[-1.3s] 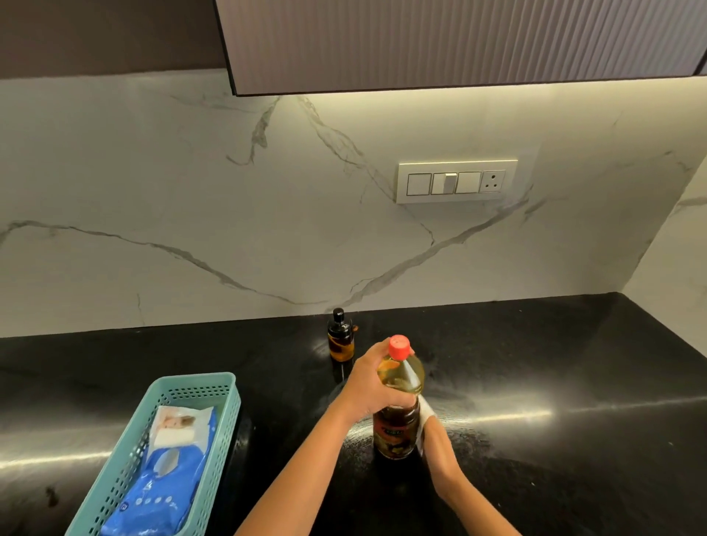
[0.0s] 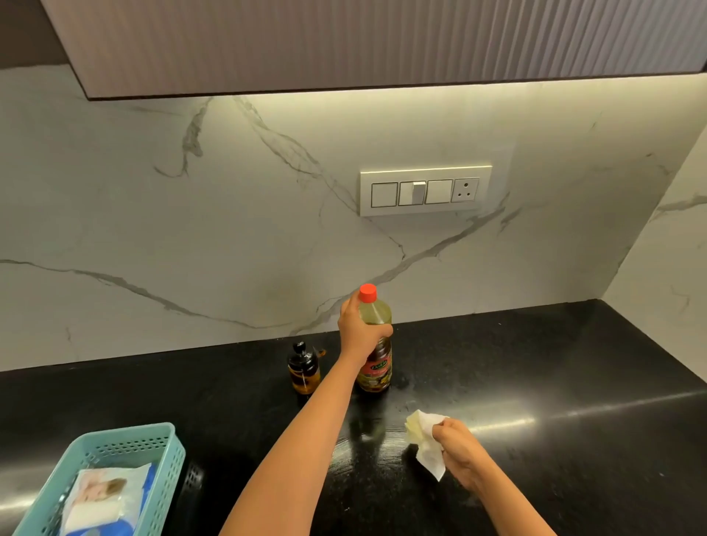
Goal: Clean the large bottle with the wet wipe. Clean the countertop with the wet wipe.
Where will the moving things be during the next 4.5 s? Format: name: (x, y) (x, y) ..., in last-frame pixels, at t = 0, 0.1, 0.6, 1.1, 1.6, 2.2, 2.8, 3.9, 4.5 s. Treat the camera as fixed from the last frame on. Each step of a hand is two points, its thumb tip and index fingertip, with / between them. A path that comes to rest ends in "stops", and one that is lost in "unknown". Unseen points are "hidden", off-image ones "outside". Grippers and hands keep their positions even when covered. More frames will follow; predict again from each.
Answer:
white wet wipe: (426, 441) (427, 442) (424, 470) outside outside outside (382, 479) outside outside
left hand: (392, 329)/(367, 293) (395, 327)/(371, 293) (376, 403)/(370, 411) outside outside outside outside outside/(217, 527) outside/(238, 533)
right hand: (436, 441)/(421, 436) (437, 443)/(423, 436) (455, 426)/(412, 441) outside outside outside (375, 507)/(382, 463) outside outside

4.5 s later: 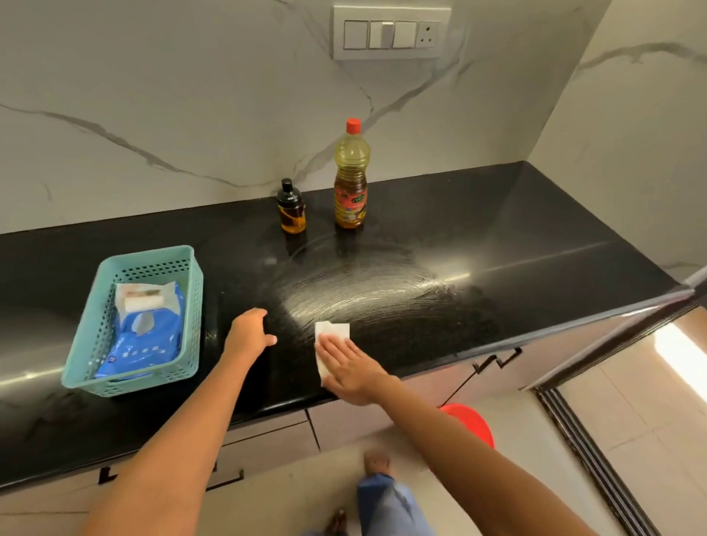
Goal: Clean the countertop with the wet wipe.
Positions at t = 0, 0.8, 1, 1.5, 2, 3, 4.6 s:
white wet wipe: (331, 346) (367, 257) (395, 253) (349, 244) (397, 285) (496, 323) (525, 443)
left hand: (276, 340)/(262, 310) (277, 335)/(258, 306) (277, 334)/(254, 307) (269, 326)/(245, 338) (249, 334)/(242, 311) (255, 315)/(248, 318) (487, 402)/(478, 367)
right hand: (324, 371)/(322, 338) (353, 275)/(357, 260) (370, 261)/(391, 247) (341, 256)/(346, 239) (383, 297)/(387, 284) (473, 334)/(490, 321) (528, 441)/(532, 437)

